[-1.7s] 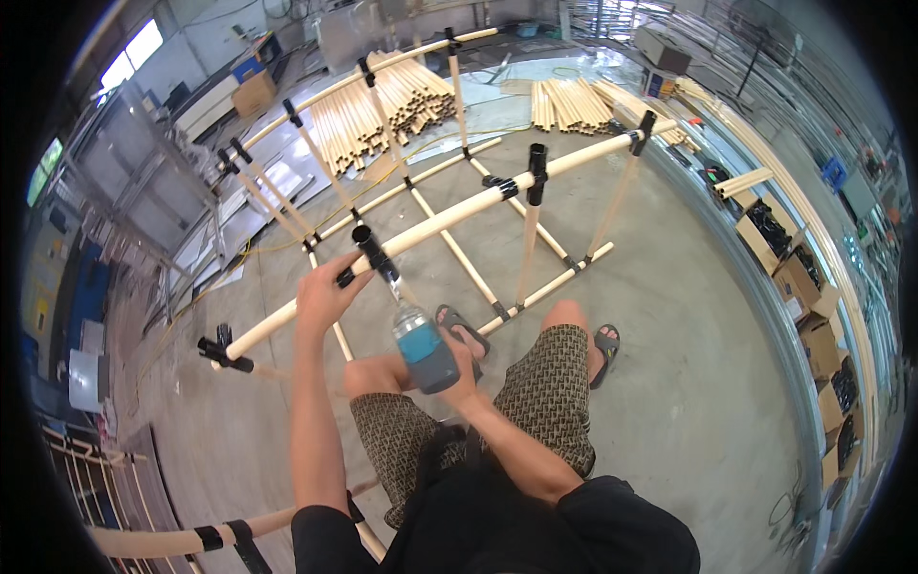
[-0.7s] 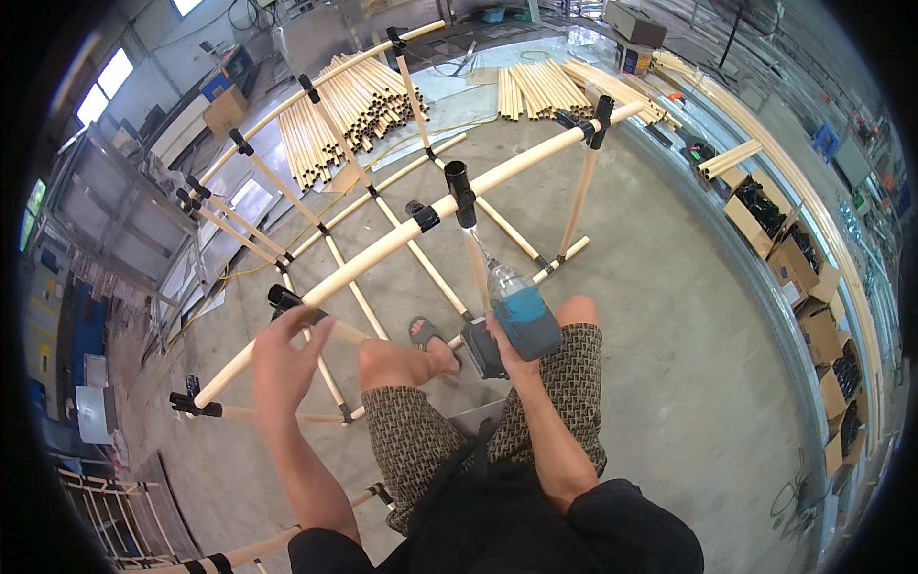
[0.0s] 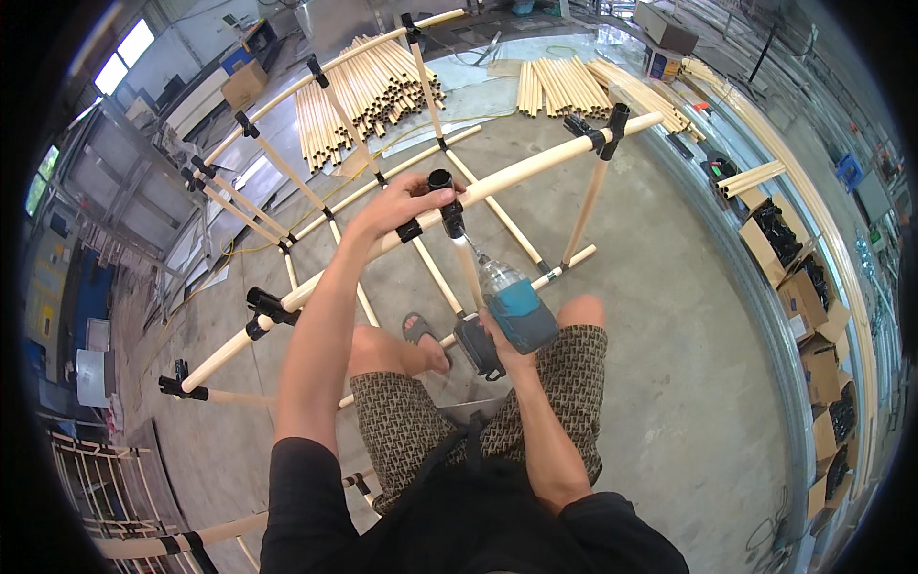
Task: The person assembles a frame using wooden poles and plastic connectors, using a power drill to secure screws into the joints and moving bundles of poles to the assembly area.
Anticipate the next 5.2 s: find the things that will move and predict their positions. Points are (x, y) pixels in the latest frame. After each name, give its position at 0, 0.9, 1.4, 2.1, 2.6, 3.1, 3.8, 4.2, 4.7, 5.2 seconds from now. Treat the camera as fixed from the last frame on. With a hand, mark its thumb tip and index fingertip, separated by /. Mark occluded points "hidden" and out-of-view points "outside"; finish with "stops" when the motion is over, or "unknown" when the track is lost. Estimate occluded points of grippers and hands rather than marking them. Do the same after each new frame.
teal cordless power drill: (514, 311) (515, 315) (505, 314) (506, 316) (516, 318) (628, 263) (633, 236) stops
pole frame with black connectors: (394, 222) (398, 221) (397, 218) (411, 203) (426, 185) (477, 158) (496, 146) stops
left hand: (454, 198)/(460, 188) (449, 198)/(457, 204) (449, 199)/(456, 201) (451, 207)/(459, 197) (452, 217)/(444, 202) (569, 138)/(552, 117) (594, 152)/(576, 140) stops
right hand: (483, 311)/(487, 318) (485, 316)/(487, 314) (480, 316)/(488, 312) (477, 322)/(484, 306) (508, 317)/(511, 306) (602, 261)/(608, 258) (611, 234)/(616, 228) (617, 229)/(622, 224) (618, 232)/(622, 222) (613, 232)/(616, 231)

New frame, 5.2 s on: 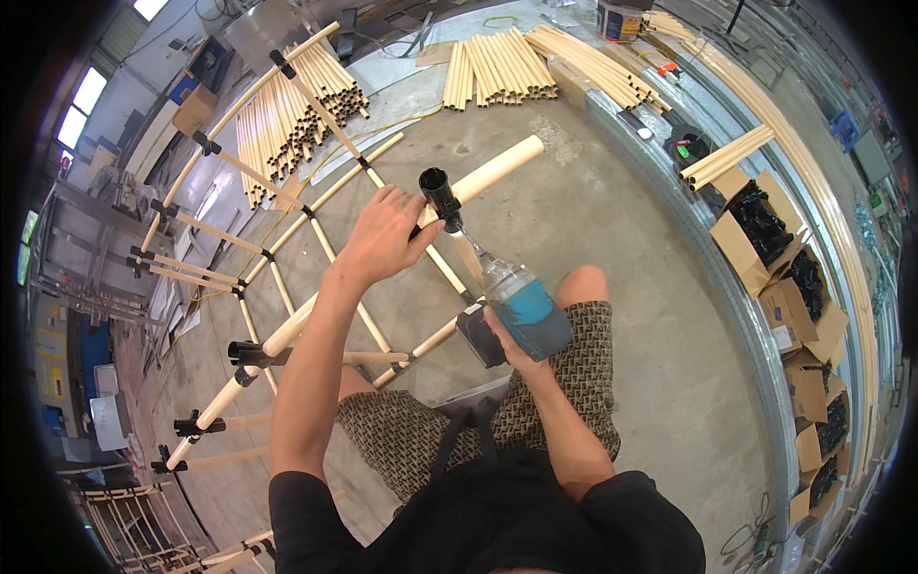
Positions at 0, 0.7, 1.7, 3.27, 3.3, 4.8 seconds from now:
teal cordless power drill: (525, 311) (526, 303) (506, 313) (702, 94) (697, 93) (580, 122)
pole frame with black connectors: (313, 261) (308, 262) (315, 250) (379, 222) (383, 220) (371, 218)
left hand: (440, 225)/(421, 208) (440, 223)/(421, 209) (436, 228)/(415, 211) (384, 217)/(372, 233) (383, 217)/(371, 235) (396, 274)/(379, 280)
right hand: (488, 312)/(494, 308) (492, 308)/(497, 301) (488, 321)/(493, 296) (696, 100)/(708, 83) (692, 102)/(703, 84) (582, 118)/(589, 111)

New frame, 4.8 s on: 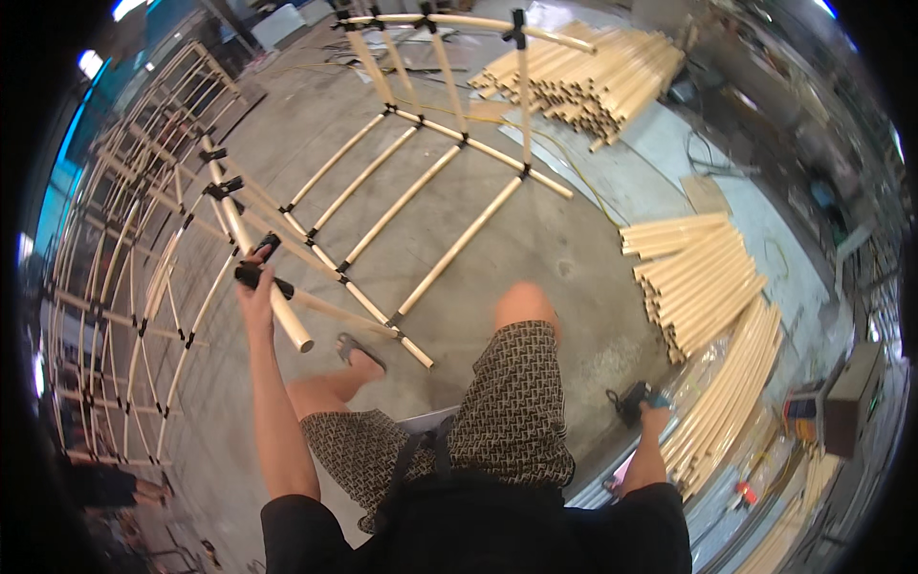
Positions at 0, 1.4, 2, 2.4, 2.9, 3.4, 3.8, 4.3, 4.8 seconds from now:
pole frame with black connectors: (380, 215) (369, 163) (368, 138) (384, 124) (353, 105) (347, 136) (349, 133) (357, 149) (368, 115)
left hand: (267, 269)/(260, 259) (268, 285)/(276, 289) (294, 290)/(297, 303) (297, 300)/(299, 309) (340, 339)/(342, 346) (443, 397)/(442, 403) (432, 393)/(434, 387) (403, 402)/(393, 421) (373, 394)/(364, 409)
right hand: (643, 402)/(659, 409) (590, 250)/(600, 256) (532, 53)/(545, 45) (534, 69)/(540, 69) (564, 96)/(572, 100) (615, 190)/(612, 192) (603, 199)/(604, 202) (624, 229)/(625, 231) (621, 136)/(621, 137)

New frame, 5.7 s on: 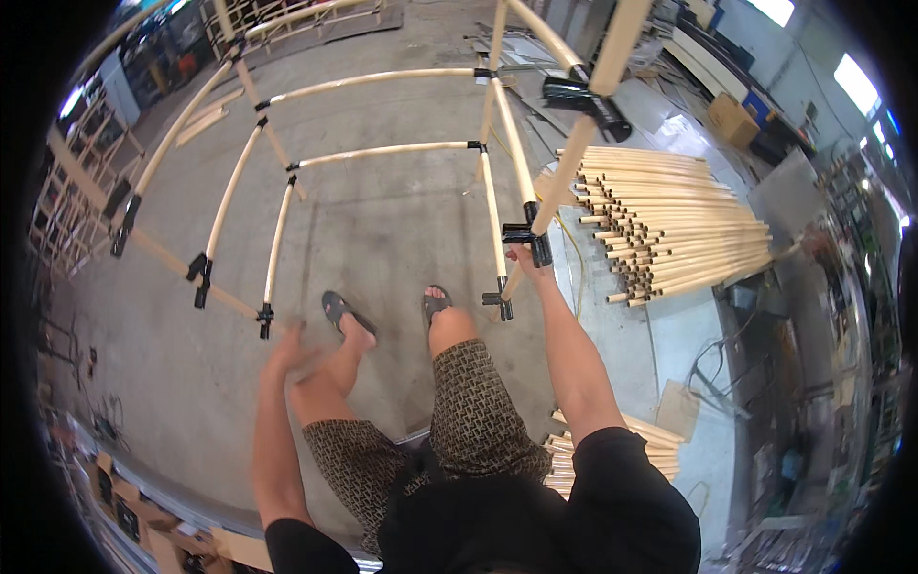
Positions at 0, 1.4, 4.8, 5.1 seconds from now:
pole frame with black connectors: (376, 129) (387, 146) hidden (447, 150)
left hand: (320, 352)/(302, 320) (191, 277)/(189, 284) unknown
right hand: (510, 244)/(510, 249) (547, 275)/(547, 272) (621, 367)/(621, 368) (490, 542)/(496, 543)

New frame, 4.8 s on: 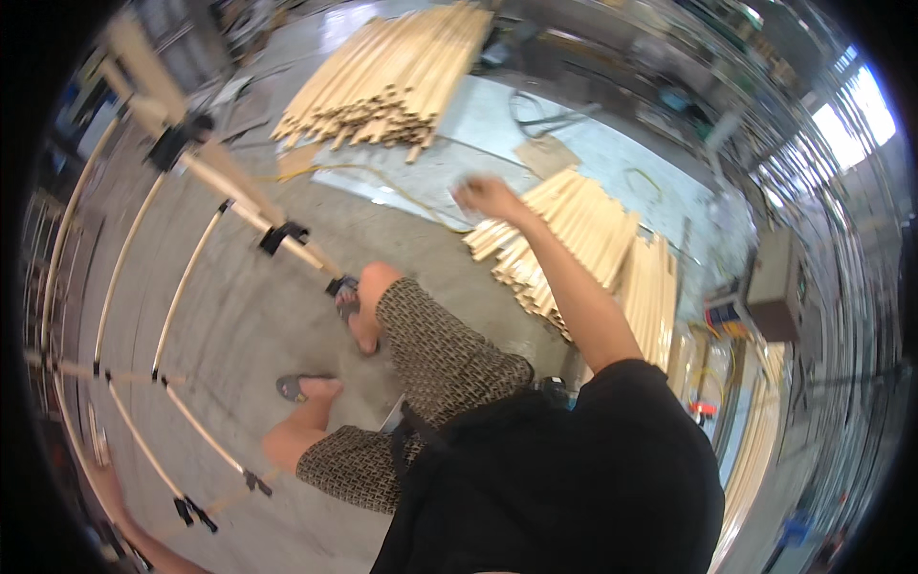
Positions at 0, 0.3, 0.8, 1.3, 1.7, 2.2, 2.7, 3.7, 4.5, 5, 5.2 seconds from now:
teal cordless power drill: (554, 390) (554, 390) (554, 390) (558, 406) (552, 375) (502, 330) (500, 341) hidden hidden hidden hidden
pole frame with black connectors: hidden (180, 248) (253, 229) (177, 239) (168, 297) (168, 315) (183, 313) (202, 326) (214, 328) (185, 333) (185, 333)
small bundle of beige poles: hidden hidden hidden hidden hidden hidden hidden (564, 272) (591, 229) (504, 192) (414, 213)
right hand: (452, 200)/(458, 200) (576, 416)/(581, 410) (522, 452)/(524, 453) (556, 412)/(578, 411) (556, 381)/(574, 375) (499, 321)/(519, 316) (543, 305)/(552, 319) (536, 288)/(547, 297) (600, 239)/(585, 244) (549, 217)/(513, 227) (458, 278)/(440, 269)

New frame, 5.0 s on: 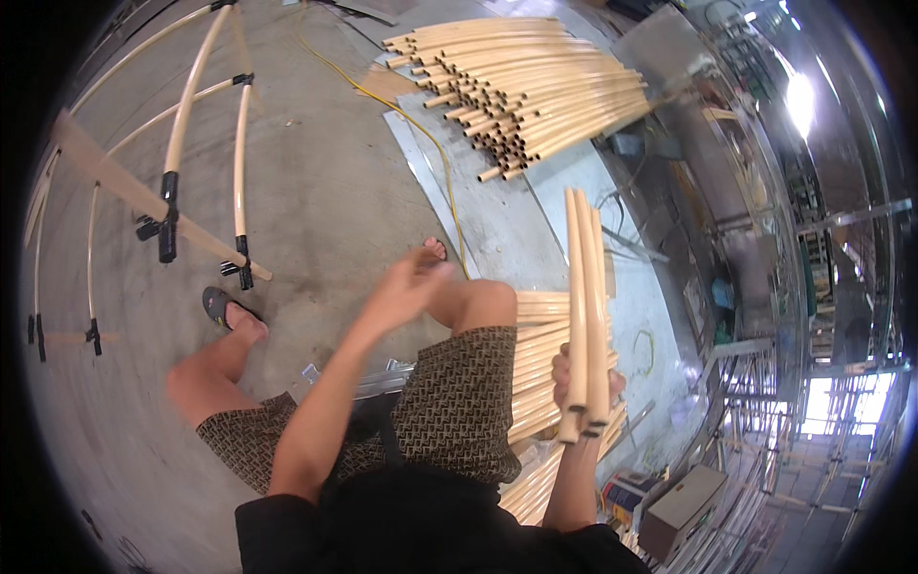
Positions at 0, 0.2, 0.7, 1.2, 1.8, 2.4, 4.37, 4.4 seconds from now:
small bundle of beige poles: (585, 313) (487, 268) (320, 210) (323, 255) (334, 354) (309, 354) hidden hidden
left hand: (442, 266)/(425, 255) (458, 164)/(468, 190) (330, 163)/(331, 166) (341, 249)/(335, 243) (332, 380)/(333, 370) (310, 349)/(292, 336) (300, 390)/(296, 381) (300, 390)/(296, 381)
right hand: (613, 375)/(566, 350) (500, 392)/(472, 350) (367, 318)/(380, 272) (288, 209)/(303, 198) (325, 365)/(341, 357) (353, 312)/(361, 281) (492, 401)/(496, 418) (493, 401)/(497, 417)

